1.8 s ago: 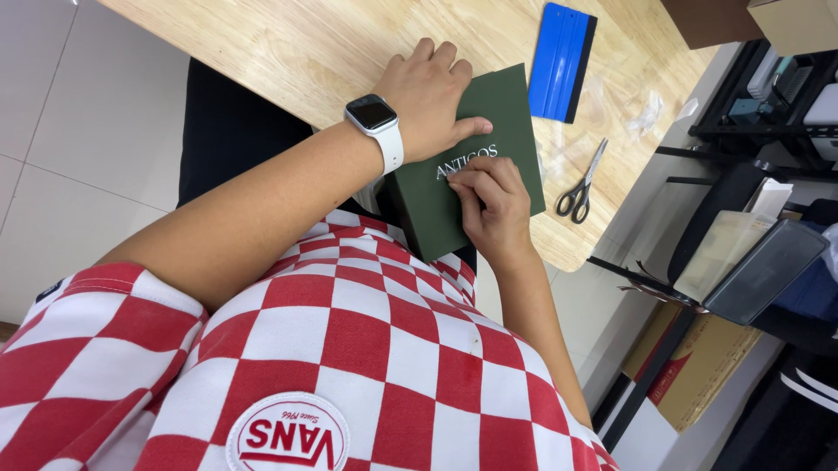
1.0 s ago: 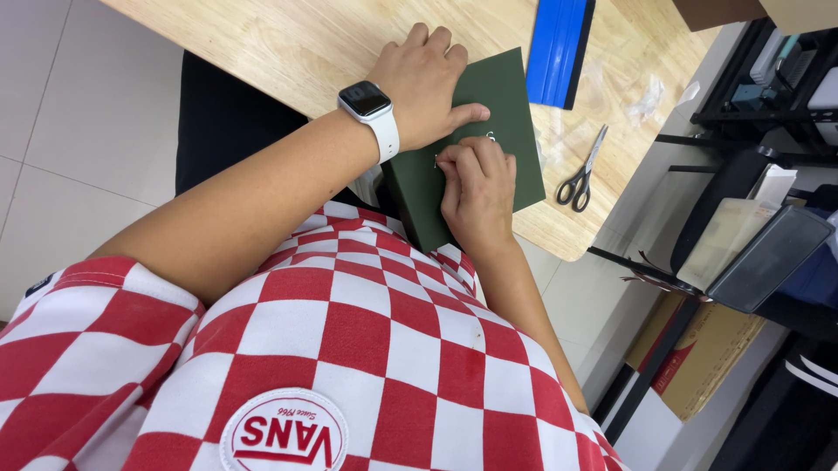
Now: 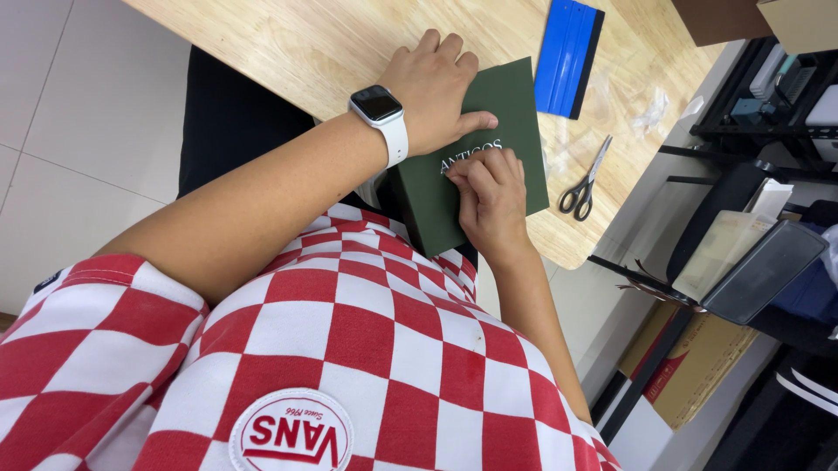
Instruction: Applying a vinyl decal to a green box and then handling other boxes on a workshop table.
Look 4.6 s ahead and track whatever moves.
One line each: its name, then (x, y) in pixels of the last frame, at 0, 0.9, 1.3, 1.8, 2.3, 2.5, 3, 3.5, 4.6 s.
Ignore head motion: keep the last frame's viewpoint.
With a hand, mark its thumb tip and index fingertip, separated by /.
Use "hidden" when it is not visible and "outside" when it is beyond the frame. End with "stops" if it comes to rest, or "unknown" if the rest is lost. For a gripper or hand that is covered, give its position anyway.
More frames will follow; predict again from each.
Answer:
clear transfer film: (448, 171) (448, 173) (449, 174) (464, 170) stops
left hand: (500, 118)/(464, 68) (499, 119)/(463, 71) (500, 120)/(462, 72) (439, 168)/(478, 80) (463, 157)/(440, 87) (452, 165)/(444, 91) (462, 152)/(439, 88) (456, 160)/(440, 87) (450, 167)/(439, 88)

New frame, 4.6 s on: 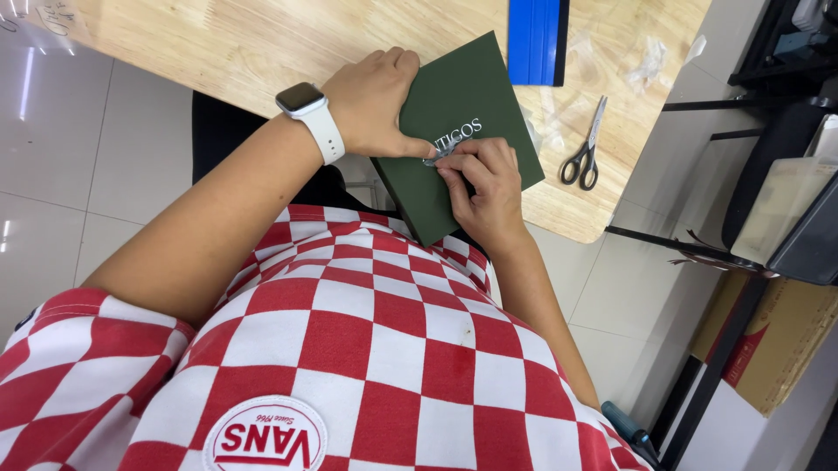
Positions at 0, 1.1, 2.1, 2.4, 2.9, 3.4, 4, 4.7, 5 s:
left hand: (432, 156)/(410, 81) (433, 150)/(408, 83) (432, 136)/(409, 83) stops

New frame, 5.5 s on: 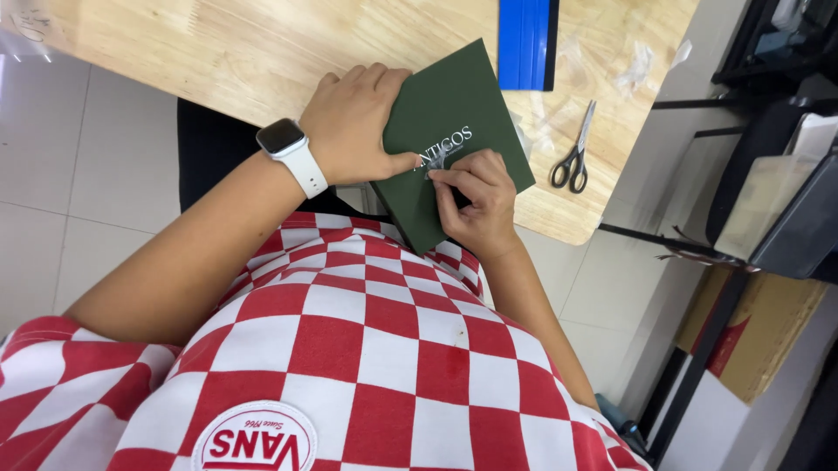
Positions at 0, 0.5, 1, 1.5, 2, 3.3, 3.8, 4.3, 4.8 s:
left hand: (420, 160)/(407, 78) (422, 156)/(392, 87) stops

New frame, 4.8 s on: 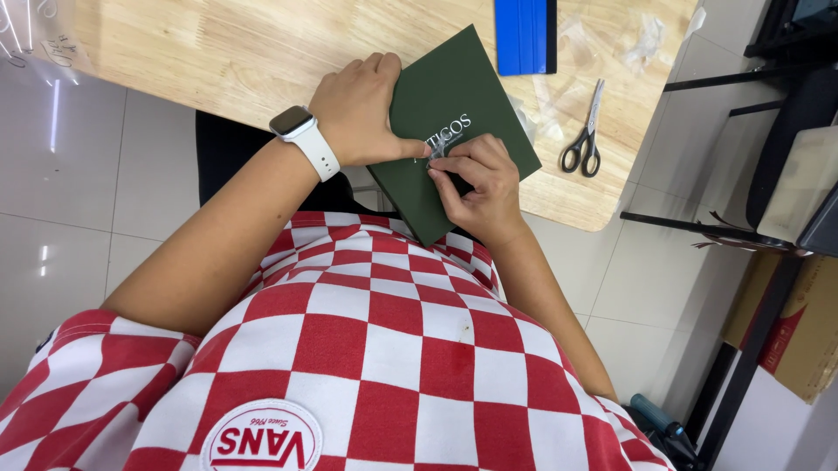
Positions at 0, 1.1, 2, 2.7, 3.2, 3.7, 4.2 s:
left hand: (428, 151)/(391, 86) (428, 143)/(394, 85) (430, 179)/(452, 103) unknown

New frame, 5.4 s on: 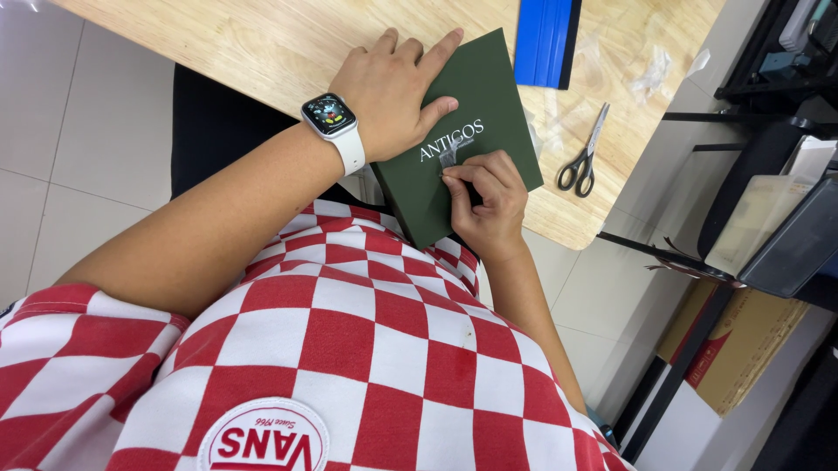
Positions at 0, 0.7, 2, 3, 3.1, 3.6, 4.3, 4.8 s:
right hand: (452, 168)/(447, 176) (453, 170)/(449, 177) (455, 173)/(453, 181) (455, 170)/(461, 163) (461, 165)/(463, 159) (457, 159)/(450, 158) (459, 164)/(452, 167) (458, 166)/(452, 169)

